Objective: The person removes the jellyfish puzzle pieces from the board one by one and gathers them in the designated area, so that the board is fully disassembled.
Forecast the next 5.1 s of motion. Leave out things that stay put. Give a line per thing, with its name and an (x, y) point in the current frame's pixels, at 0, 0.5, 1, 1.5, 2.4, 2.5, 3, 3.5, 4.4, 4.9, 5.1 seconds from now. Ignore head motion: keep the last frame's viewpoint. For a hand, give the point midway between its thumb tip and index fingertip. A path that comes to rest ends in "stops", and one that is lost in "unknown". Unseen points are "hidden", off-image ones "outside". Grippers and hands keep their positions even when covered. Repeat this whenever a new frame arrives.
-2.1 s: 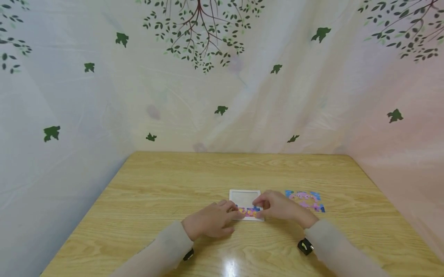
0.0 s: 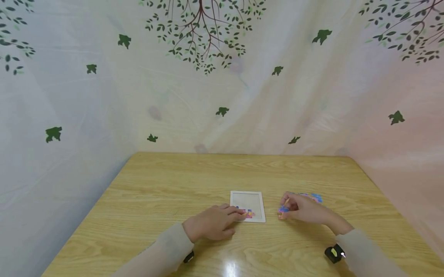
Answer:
blue and orange corner puzzle piece: (283, 212) (316, 218) (325, 221) stops
pink and orange edge puzzle piece: (248, 214) (248, 214) (248, 214) (248, 214) (248, 214) (248, 214) (248, 214) (248, 214) (247, 213) (258, 205) (269, 207)
right hand: (282, 210) (315, 216) (324, 220) (323, 219) (294, 209) (287, 210) (258, 210) (251, 213) (250, 212) (261, 206) (270, 205)

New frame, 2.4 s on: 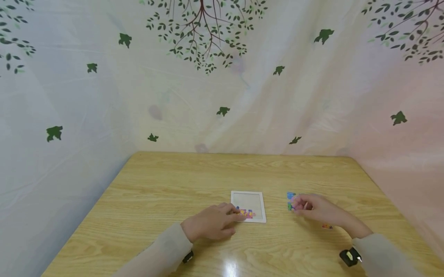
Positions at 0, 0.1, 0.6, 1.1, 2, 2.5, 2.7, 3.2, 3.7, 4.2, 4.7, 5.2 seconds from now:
pink and orange edge puzzle piece: (248, 214) (248, 214) (248, 214) (248, 214) (248, 213) (259, 206) (270, 207) (298, 213) (308, 220) (308, 221) (309, 222) (311, 222)
right hand: (295, 210) (289, 210) (259, 211) (252, 214) (251, 212) (262, 207) (271, 206) (298, 210) (310, 219) (309, 219) (309, 220) (302, 216)

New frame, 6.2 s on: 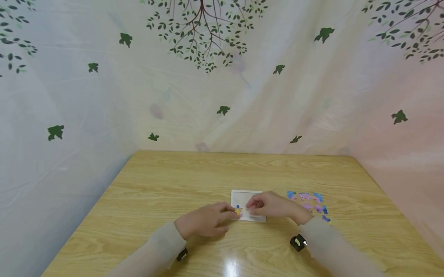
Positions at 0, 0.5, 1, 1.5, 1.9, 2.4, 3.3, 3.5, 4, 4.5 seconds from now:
yellow and orange corner puzzle piece: (238, 211) (238, 211) (238, 212) (237, 211) (238, 211) (242, 210) (285, 211) (291, 214) (294, 219) (294, 219)
right hand: (249, 211) (241, 209) (240, 210) (240, 209) (240, 207) (242, 205) (283, 206) (290, 209) (293, 213) (291, 215)

